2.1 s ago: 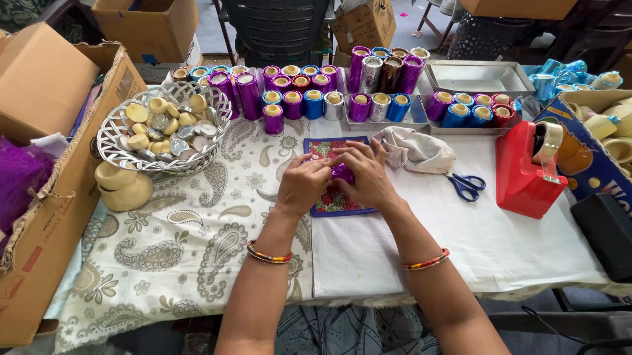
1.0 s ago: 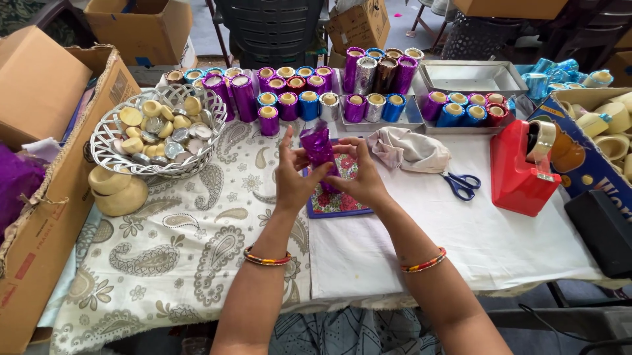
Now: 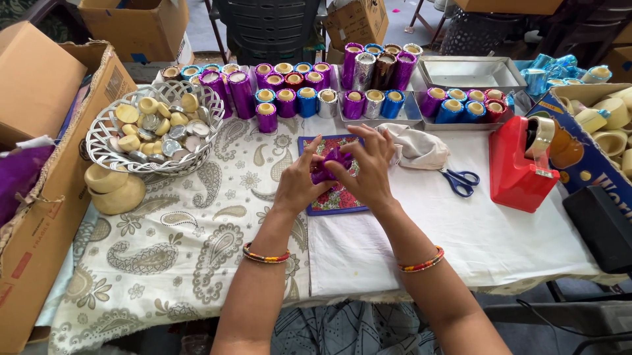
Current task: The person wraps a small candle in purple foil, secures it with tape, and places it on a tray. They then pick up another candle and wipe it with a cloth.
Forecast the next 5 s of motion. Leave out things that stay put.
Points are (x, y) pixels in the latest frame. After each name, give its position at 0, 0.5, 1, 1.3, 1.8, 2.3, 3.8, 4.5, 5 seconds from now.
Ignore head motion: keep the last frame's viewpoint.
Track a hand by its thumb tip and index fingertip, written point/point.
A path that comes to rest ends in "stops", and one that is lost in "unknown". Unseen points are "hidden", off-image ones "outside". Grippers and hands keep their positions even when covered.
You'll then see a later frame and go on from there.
left hand: (336, 184)/(319, 134) (334, 182)/(325, 156) (333, 186)/(334, 155) (336, 185)/(327, 141) (337, 184)/(326, 139) (336, 185)/(325, 136) (324, 171)/(322, 153) (323, 162)/(326, 156) (335, 172)/(329, 158)
right hand: (327, 164)/(342, 154) (354, 146)/(358, 130) (337, 169)/(338, 148) (357, 147)/(364, 136) (345, 158)/(344, 141) (346, 156)/(344, 142) (332, 167)/(337, 142) (333, 162)/(335, 149) (336, 157)/(336, 159)

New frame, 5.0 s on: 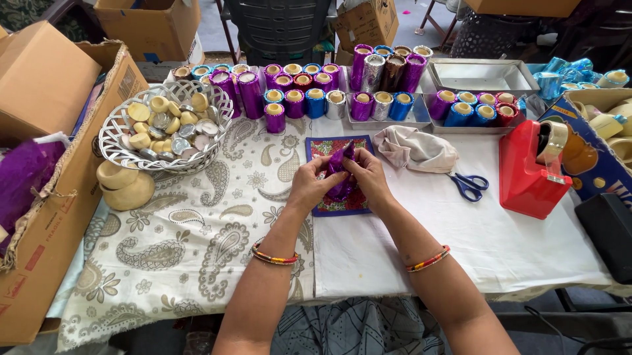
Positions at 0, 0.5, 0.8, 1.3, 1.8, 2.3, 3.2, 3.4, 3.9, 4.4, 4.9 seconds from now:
small candle in purple foil: (339, 173) (333, 175) (334, 173) (326, 173) (330, 180) (336, 177) (335, 167) (331, 163) (335, 174) (331, 168) (332, 164)
left hand: (343, 174)/(337, 160) (324, 154)/(331, 167) (341, 168)/(336, 167) (320, 156)/(329, 158) (325, 161)/(324, 159) (351, 176)/(327, 141) (338, 184)/(331, 142) (344, 183)/(323, 141) (340, 184)/(336, 153) (338, 181)/(330, 154) (343, 174)/(328, 155)
right hand: (344, 159)/(344, 161) (334, 170)/(338, 162) (338, 168)/(340, 159) (340, 161)/(335, 158) (332, 175)/(335, 164) (338, 169)/(338, 165) (351, 152)/(347, 152) (329, 174)/(336, 147) (336, 168)/(345, 144) (341, 168)/(345, 157) (357, 150)/(359, 149)

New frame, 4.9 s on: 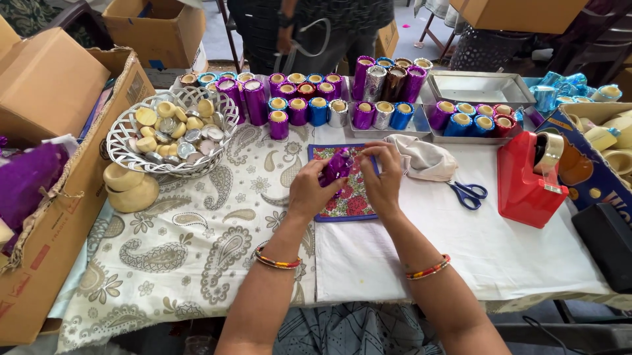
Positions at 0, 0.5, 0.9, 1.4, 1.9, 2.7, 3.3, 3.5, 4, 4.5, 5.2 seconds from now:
left hand: (347, 180)/(333, 161) (336, 176)/(333, 161) stops
right hand: (361, 156)/(363, 156) (353, 159)/(358, 159) (340, 171)/(341, 158) (339, 170)/(345, 164) (343, 172)/(344, 167) (340, 174)/(345, 161) (343, 171)/(343, 155) (342, 173)/(342, 158) (343, 173)/(345, 161) (341, 171)/(342, 165) (338, 169)/(343, 152)

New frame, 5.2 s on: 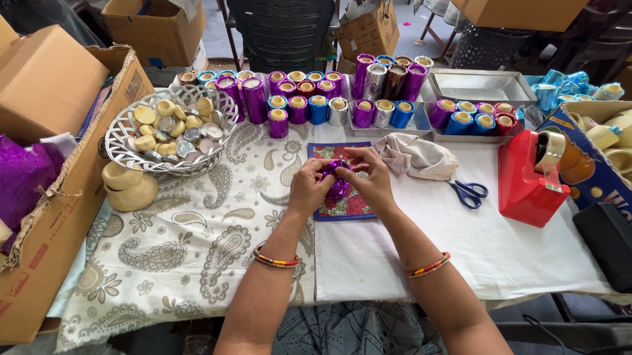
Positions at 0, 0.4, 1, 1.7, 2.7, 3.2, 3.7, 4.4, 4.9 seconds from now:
left hand: (334, 173)/(335, 163) (334, 173)/(334, 165) (347, 192)/(342, 161) (344, 191)/(343, 162) (338, 184)/(338, 171) (340, 181)/(337, 173) (341, 181)/(337, 175) (341, 181)/(340, 179) (341, 181)/(340, 181)
right hand: (338, 169)/(342, 152) (341, 171)/(342, 167) (340, 170)/(342, 165) (347, 177)/(339, 167) (343, 182)/(339, 177) (356, 168)/(359, 157) (359, 163)/(355, 163) (342, 165)/(347, 171) (341, 166)/(345, 169)

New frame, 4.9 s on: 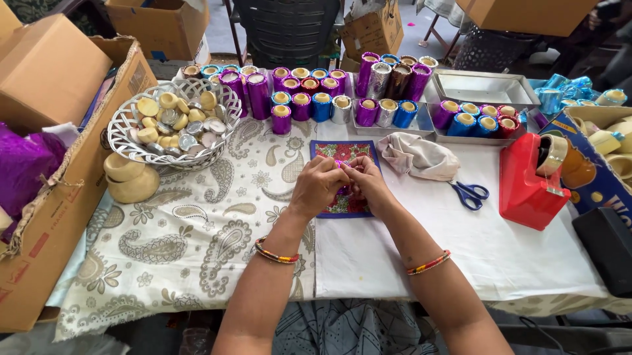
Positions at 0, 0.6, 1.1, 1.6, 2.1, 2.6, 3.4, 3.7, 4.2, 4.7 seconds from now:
left hand: (345, 179)/(345, 179) (339, 174)/(335, 159) (324, 174)/(329, 171) (342, 185)/(342, 145) (344, 187)/(341, 142) (342, 181)/(337, 144) (341, 176)/(340, 171) (342, 172)/(341, 172) (351, 173)/(349, 172) (350, 174)/(348, 172)
right hand: (345, 164)/(349, 167) (344, 171)/(350, 163) (343, 171)/(350, 163) (346, 171)/(354, 162) (346, 184)/(343, 174) (343, 179)/(341, 171) (368, 165)/(368, 163) (557, 171)/(560, 169) (576, 178)/(565, 184) (579, 177)/(579, 177)

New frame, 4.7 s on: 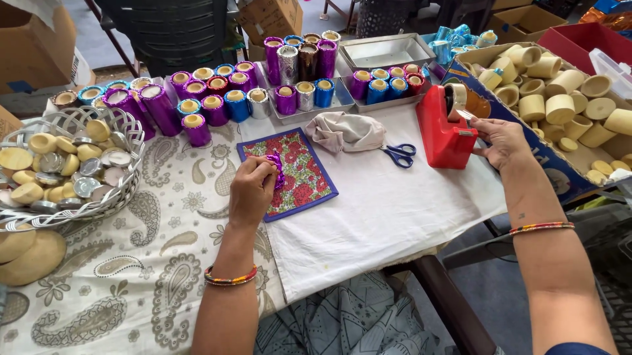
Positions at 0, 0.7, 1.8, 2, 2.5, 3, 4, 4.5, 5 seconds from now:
piece of clear tape: (466, 115) (468, 120) (456, 151) (418, 156) (274, 164) (271, 167) stops
left hand: (276, 170)/(274, 168) (276, 170)/(274, 168) (276, 171)/(272, 168) (275, 173)/(271, 169) (273, 177)/(256, 156) (273, 177)/(259, 155) (274, 177)/(271, 167) stops
right hand: (474, 119)/(475, 118) (474, 128)/(494, 120) (454, 151)/(472, 147) (418, 157)/(433, 151) (277, 157)/(287, 148) (275, 162)/(286, 153) (276, 168)/(283, 158) (275, 169)/(288, 164) (278, 168)/(283, 164)

